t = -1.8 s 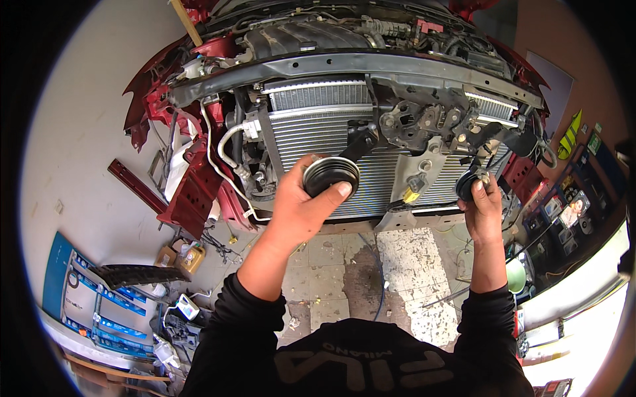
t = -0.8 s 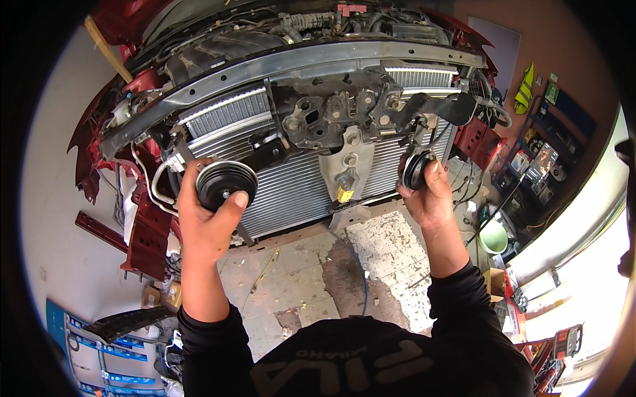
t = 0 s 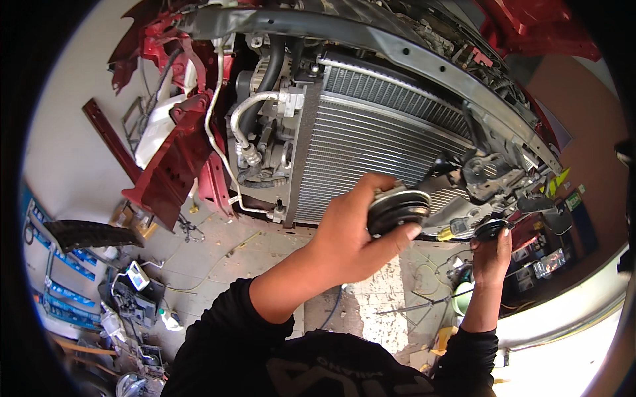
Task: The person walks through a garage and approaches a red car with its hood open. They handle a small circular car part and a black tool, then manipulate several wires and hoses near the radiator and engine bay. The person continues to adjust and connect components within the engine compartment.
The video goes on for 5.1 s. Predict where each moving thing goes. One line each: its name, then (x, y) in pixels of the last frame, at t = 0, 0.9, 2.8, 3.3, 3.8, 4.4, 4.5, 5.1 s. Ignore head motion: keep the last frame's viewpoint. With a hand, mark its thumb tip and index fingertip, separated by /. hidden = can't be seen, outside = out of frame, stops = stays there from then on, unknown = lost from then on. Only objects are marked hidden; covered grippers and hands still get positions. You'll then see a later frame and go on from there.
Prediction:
large round black horn with bracket: (399, 211) (411, 215) (419, 219) (419, 218) (426, 219) stops
small round black horn: (489, 228) hidden (494, 233) (492, 233) (492, 218) (500, 213) (497, 217) (493, 226)
left hand: (410, 230)/(396, 191) (406, 238)/(401, 185) (408, 216)/(401, 200) (411, 217)/(397, 197) (318, 293)/(309, 282) outside outside (242, 380)/(239, 376)
right hand: (509, 228)/(497, 215) (514, 232)/(508, 214) (495, 216)/(482, 208) (496, 215)/(485, 209) (513, 212)/(500, 201) (522, 211)/(508, 199) (522, 213)/(506, 201) (500, 229)/(495, 218)

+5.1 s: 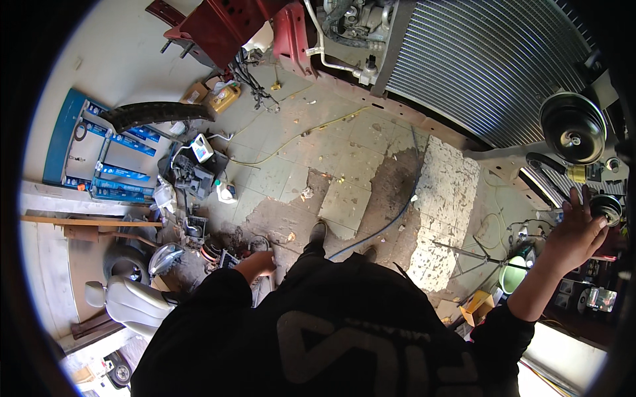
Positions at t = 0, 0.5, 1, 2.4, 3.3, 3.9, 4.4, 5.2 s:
black branching wiring harness: outside outside outside outside (157, 5) (142, 19) outside outside
left hand: (273, 266)/(271, 261) (276, 252)/(274, 248) (298, 218)/(296, 211) (246, 115)/(248, 115) outside unknown
right hand: (601, 220)/(598, 204) (594, 245)/(590, 223) (515, 238)/(510, 233) (401, 267)/(413, 258) (358, 265)/(374, 257) (176, 106)/(195, 61) (107, 56)/(117, 79) (192, 145)/(207, 124)

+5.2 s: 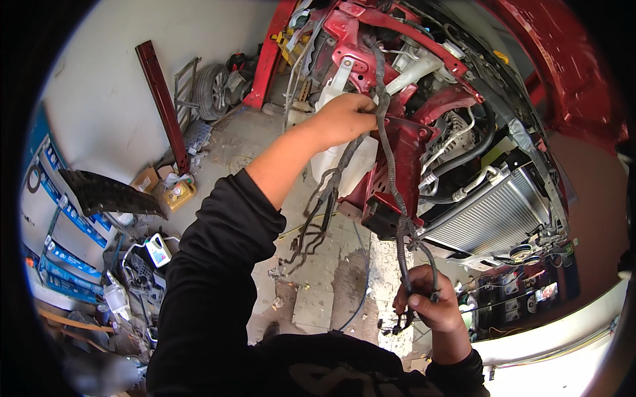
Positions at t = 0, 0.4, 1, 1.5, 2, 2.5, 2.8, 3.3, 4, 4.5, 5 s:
black branching wiring harness: (386, 154) (433, 137) (339, 128) (389, 162) (409, 145) (416, 140) (401, 141) (375, 143) (381, 152) (383, 144) (384, 145)
left hand: (381, 126)/(377, 120) (423, 94)/(424, 97) (386, 69)/(409, 79) (417, 114)/(411, 119) (390, 90)/(388, 92) (420, 91)/(422, 101) (416, 95)/(418, 106) (394, 108)/(397, 103) (407, 106)/(411, 103) (408, 94)/(412, 96) (411, 88)/(414, 95)
right hand: (412, 299)/(406, 283) (452, 274)/(443, 255) (305, 246)/(341, 188) (424, 250)/(413, 244) (455, 255)/(443, 250) (370, 274)/(381, 263) (313, 257)/(329, 244) (301, 254)/(314, 244) (304, 222)/(332, 203) (304, 225)/(334, 212) (311, 215)/(322, 209)

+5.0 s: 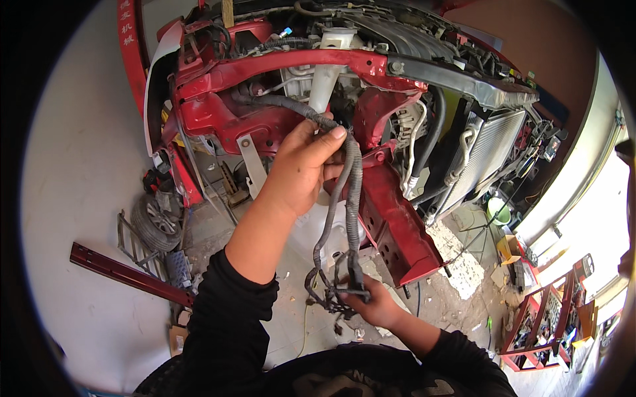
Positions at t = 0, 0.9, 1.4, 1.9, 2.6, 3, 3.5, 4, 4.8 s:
black branching wiring harness: (350, 194) (411, 171) (424, 181) (429, 199) (440, 191) (443, 196) (465, 224) (440, 228) (472, 164)
left hand: (335, 127)/(341, 127) (391, 160)/(394, 160) (354, 132)/(376, 132) (440, 129)/(439, 118) (470, 149)/(451, 127) (486, 150)/(451, 111) (487, 140)/(450, 106) (492, 151)/(462, 119) (479, 181)/(481, 160)
right hand: (343, 300)/(346, 285) (461, 215)/(462, 202) (473, 220)/(453, 207) (459, 215)/(452, 213) (493, 191)/(486, 190) (484, 205)/(478, 204) (479, 265)/(465, 260) (521, 219)/(514, 225) (524, 209)/(523, 217)

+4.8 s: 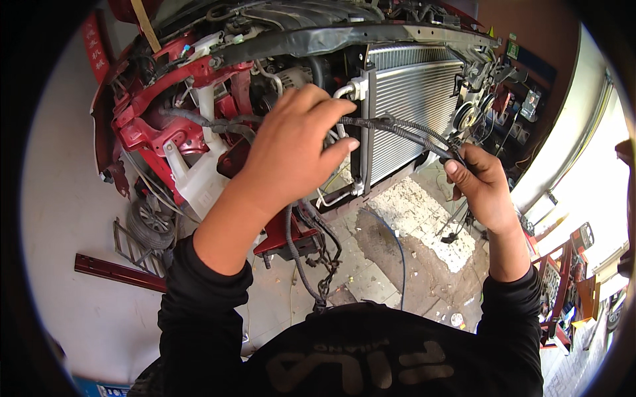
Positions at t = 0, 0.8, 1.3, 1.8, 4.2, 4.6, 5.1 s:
black branching wiring harness: (343, 121) (327, 121) (352, 101) (350, 87) (346, 133) (358, 119) (359, 85)
left hand: (348, 138)/(346, 113) (351, 128)/(344, 110) (366, 99)/(339, 99) (361, 82)/(335, 84) (335, 134)/(333, 125) (360, 122)/(353, 117) (372, 98)/(360, 85)
right hand: (446, 165)/(451, 176) (397, 126)/(400, 144) (414, 176)/(406, 183) (455, 173)/(450, 148) (433, 308)/(438, 298) (422, 193)/(427, 173) (429, 129)/(425, 139)

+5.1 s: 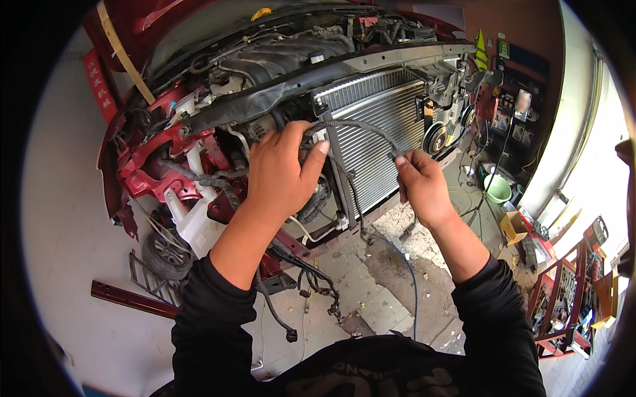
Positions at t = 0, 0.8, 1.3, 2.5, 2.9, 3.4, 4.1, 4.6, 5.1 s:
black branching wiring harness: (316, 129) (312, 130) (340, 156) (318, 179) (366, 177) (345, 202) (330, 212) (316, 189) (318, 187)
left hand: (322, 144)/(312, 131) (306, 139)/(302, 125) (347, 157)/(351, 126) (398, 143)/(400, 132) (360, 175)/(357, 150) (427, 205)/(424, 184) (362, 201)/(366, 199) (367, 177)/(361, 171) (362, 183)/(355, 177)
right hand: (398, 159)/(396, 169) (420, 138)/(420, 139) (431, 137)/(434, 134) (428, 193)/(425, 187) (448, 172)/(439, 179) (447, 183)/(444, 181) (461, 212)/(459, 211) (404, 210)/(401, 200) (422, 210)/(429, 180)

